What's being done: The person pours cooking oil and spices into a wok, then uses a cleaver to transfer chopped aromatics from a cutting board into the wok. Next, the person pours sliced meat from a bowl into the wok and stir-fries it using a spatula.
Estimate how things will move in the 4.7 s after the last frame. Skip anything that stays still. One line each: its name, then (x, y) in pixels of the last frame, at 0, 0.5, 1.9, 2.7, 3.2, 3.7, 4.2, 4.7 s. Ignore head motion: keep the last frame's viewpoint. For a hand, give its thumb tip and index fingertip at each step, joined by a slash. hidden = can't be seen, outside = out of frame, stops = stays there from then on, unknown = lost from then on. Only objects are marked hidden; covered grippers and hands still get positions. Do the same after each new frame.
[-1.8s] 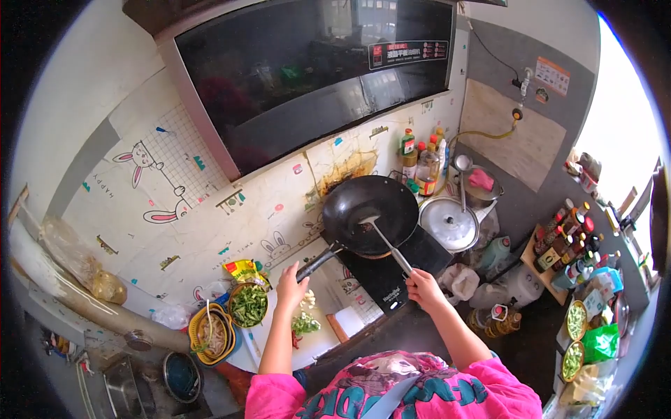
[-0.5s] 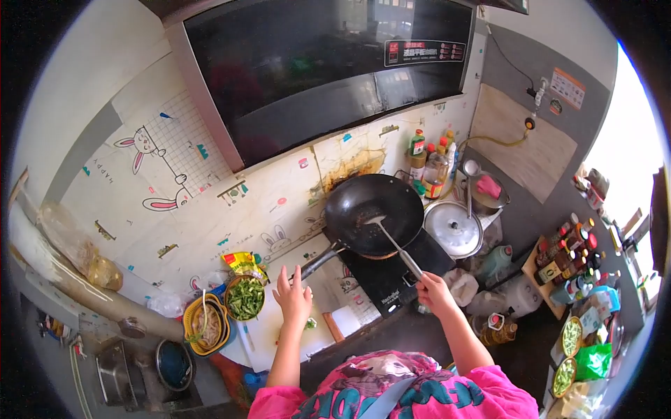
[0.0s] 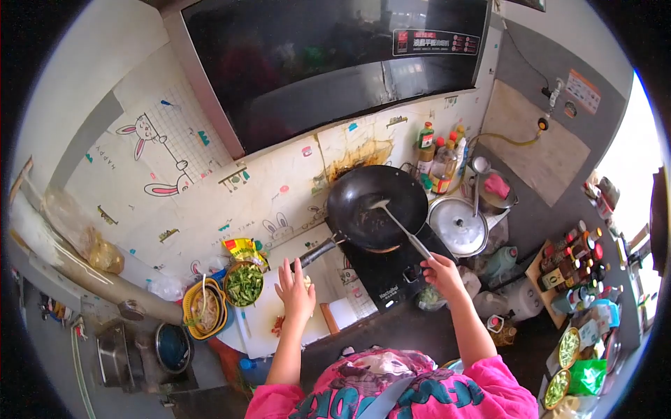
cleaver with wooden handle: (339, 314) (339, 314) (320, 283) (311, 318) (325, 327) (330, 324) (317, 321) (300, 327)
chopped scallions and red chilies: (280, 326) (280, 326) (280, 326) (280, 326) (280, 326) (280, 326) (247, 295) (258, 300)
right hand: (430, 258)/(426, 253) (431, 265)/(454, 244) (324, 322)/(328, 302) (324, 358)/(326, 344) (328, 361)/(328, 362) (335, 353)/(333, 356) (325, 348)/(324, 349) (303, 354)/(303, 355)

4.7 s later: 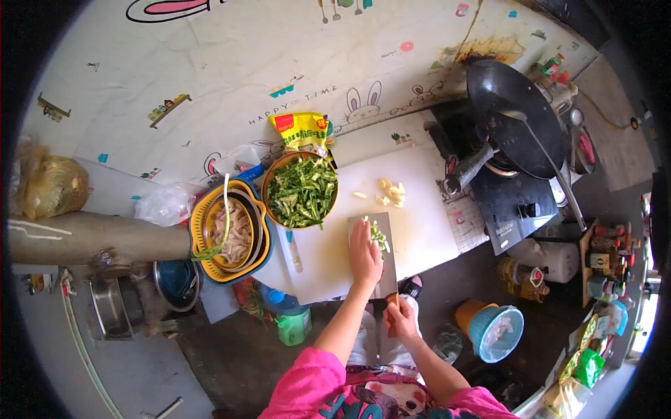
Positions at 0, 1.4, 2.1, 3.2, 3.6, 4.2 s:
cleaver with wooden handle: (382, 260) (610, 206) (628, 194) (509, 330) (412, 292) (398, 254)
chopped scallions and red chilies: (377, 238) (519, 157) (504, 116) stops
left hand: (376, 241)/(367, 222) (579, 295)/(597, 250) (558, 138)/(548, 114) (443, 366)/(456, 330) (377, 337)/(367, 307) (358, 306)/(352, 289)
right hand: (390, 302)/(388, 303) (579, 271)/(569, 268) (614, 232)/(607, 227) (493, 358)/(485, 355) (417, 317)/(408, 320) (367, 288)/(364, 287)

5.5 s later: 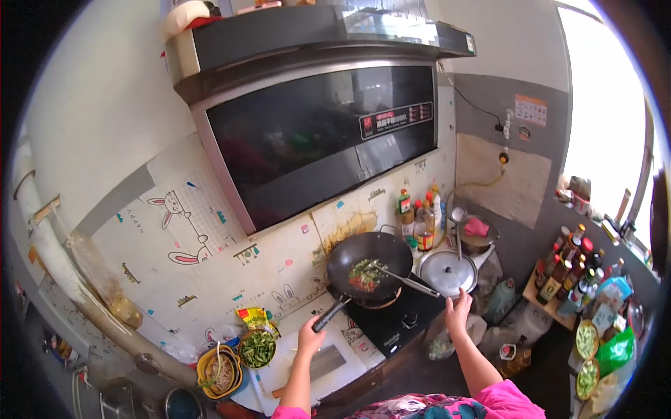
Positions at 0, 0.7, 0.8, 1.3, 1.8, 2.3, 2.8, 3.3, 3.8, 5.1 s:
metal spatula: (404, 280) (394, 282) (395, 285) (429, 289) (389, 289) (419, 286) (414, 289) (390, 283) (413, 289) (402, 284)
left hand: (325, 330)/(319, 317) (384, 335)/(370, 328) (384, 334)/(369, 327) (384, 333)/(369, 328) (386, 345)/(366, 335) (390, 350)/(372, 332) (391, 359)/(379, 345) (429, 301)/(412, 294) (458, 307)/(445, 296) (458, 317)/(441, 302)
right hand: (448, 301)/(461, 289) (421, 301)/(418, 285) (421, 305)/(422, 293) (464, 299)/(462, 292) (415, 306)/(417, 297) (452, 299)/(451, 290) (447, 299)/(446, 290) (407, 296)/(407, 287) (445, 298)/(441, 289) (431, 294)/(427, 284)

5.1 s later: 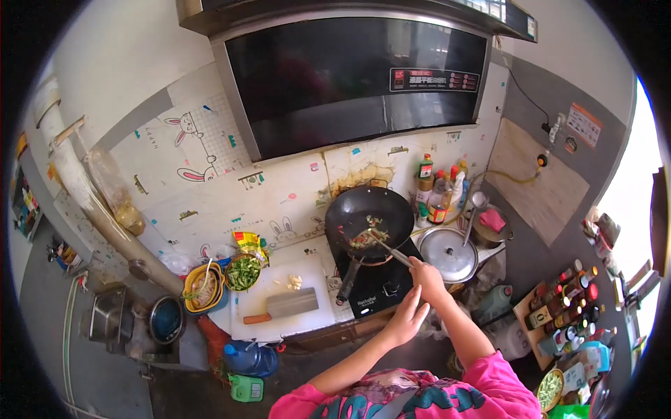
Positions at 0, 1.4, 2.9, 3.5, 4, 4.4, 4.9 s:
metal spatula: (391, 249) (382, 256) (374, 255) stops
long green onion stalk: (204, 281) (204, 281) (204, 281) (204, 281) (205, 282) (206, 281) (203, 266)
left hand: (425, 305)/(416, 283) (351, 297)/(341, 279) (181, 278)/(198, 269) (191, 294)/(192, 291) (198, 297)/(193, 287) (195, 294)/(192, 288) (186, 283)/(185, 278)
right hand: (412, 270)/(411, 258) (393, 289)/(402, 266) (211, 266)/(223, 252) (203, 288)/(210, 281) (212, 286)/(214, 278) (214, 278)/(216, 276) (214, 276)/(218, 269)

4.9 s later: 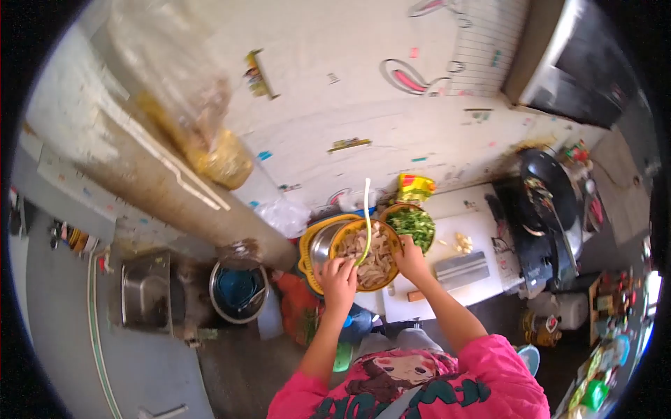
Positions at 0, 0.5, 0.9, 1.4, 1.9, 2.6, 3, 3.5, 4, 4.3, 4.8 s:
yellow patterned bowl: (367, 255) (503, 266) (530, 255) (546, 215) (561, 186) (575, 170) (557, 174) (573, 181) (564, 171) (557, 173) (520, 209)
sliced raw meat: (368, 257) (487, 265) (502, 254) (513, 210) (530, 183) (539, 200) stops
long green onion stalk: (368, 233) (464, 238) (464, 250) (464, 262) stops
left hand: (356, 269)/(354, 261) (455, 269)/(456, 264) (473, 275)/(470, 263) (537, 207)/(534, 210) (564, 181)/(554, 170) (575, 185)/(575, 162) (559, 182)/(547, 165) (569, 188)/(563, 167) (562, 181)/(553, 158) (554, 183)/(544, 165) (517, 231)/(501, 214)
right hand: (399, 250)/(401, 238) (528, 279)/(533, 267) (550, 270)/(554, 257) (562, 236)/(559, 227) (554, 219)/(552, 210) (567, 218)/(557, 206) (565, 242)/(567, 220) (576, 207)/(576, 185) (565, 198)/(561, 182) (579, 206)/(580, 194) (536, 249)/(541, 232)

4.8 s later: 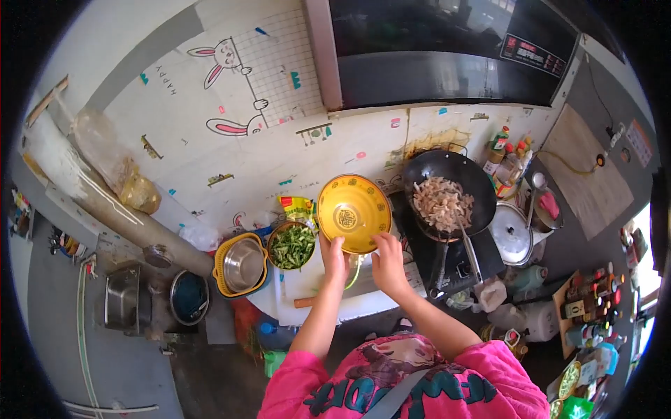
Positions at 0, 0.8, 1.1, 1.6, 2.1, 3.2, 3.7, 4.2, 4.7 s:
metal spatula: (469, 249) (469, 249) (469, 249) (469, 249) (469, 249) (469, 249) (474, 261) (483, 216) (486, 230)
yellow patterned bowl: (353, 214) (394, 179) (363, 201) (331, 261) (330, 271) (339, 229) stops
sliced raw meat: (442, 203) (442, 203) (442, 203) (442, 203) (442, 203) (442, 203) (442, 203) (445, 205) (456, 207)
long green onion stalk: (355, 274) (355, 274) (355, 274) hidden hidden (345, 285) (354, 280) stops
left hand: (342, 236)/(330, 220) (382, 201)/(366, 182) (352, 219)/(346, 209) (323, 279)/(322, 271) (321, 291)/(316, 284) (333, 282)/(332, 276) (421, 263)/(408, 245) (447, 279)/(434, 263) (449, 282)/(440, 276)
right hand: (378, 254)/(377, 235) (443, 219)/(447, 205) (399, 221)/(414, 207) (354, 273)/(353, 266) (349, 283)/(349, 277) (348, 246)/(351, 247) (445, 251)/(456, 230) (513, 245)/(512, 235) (525, 254)/(517, 244)

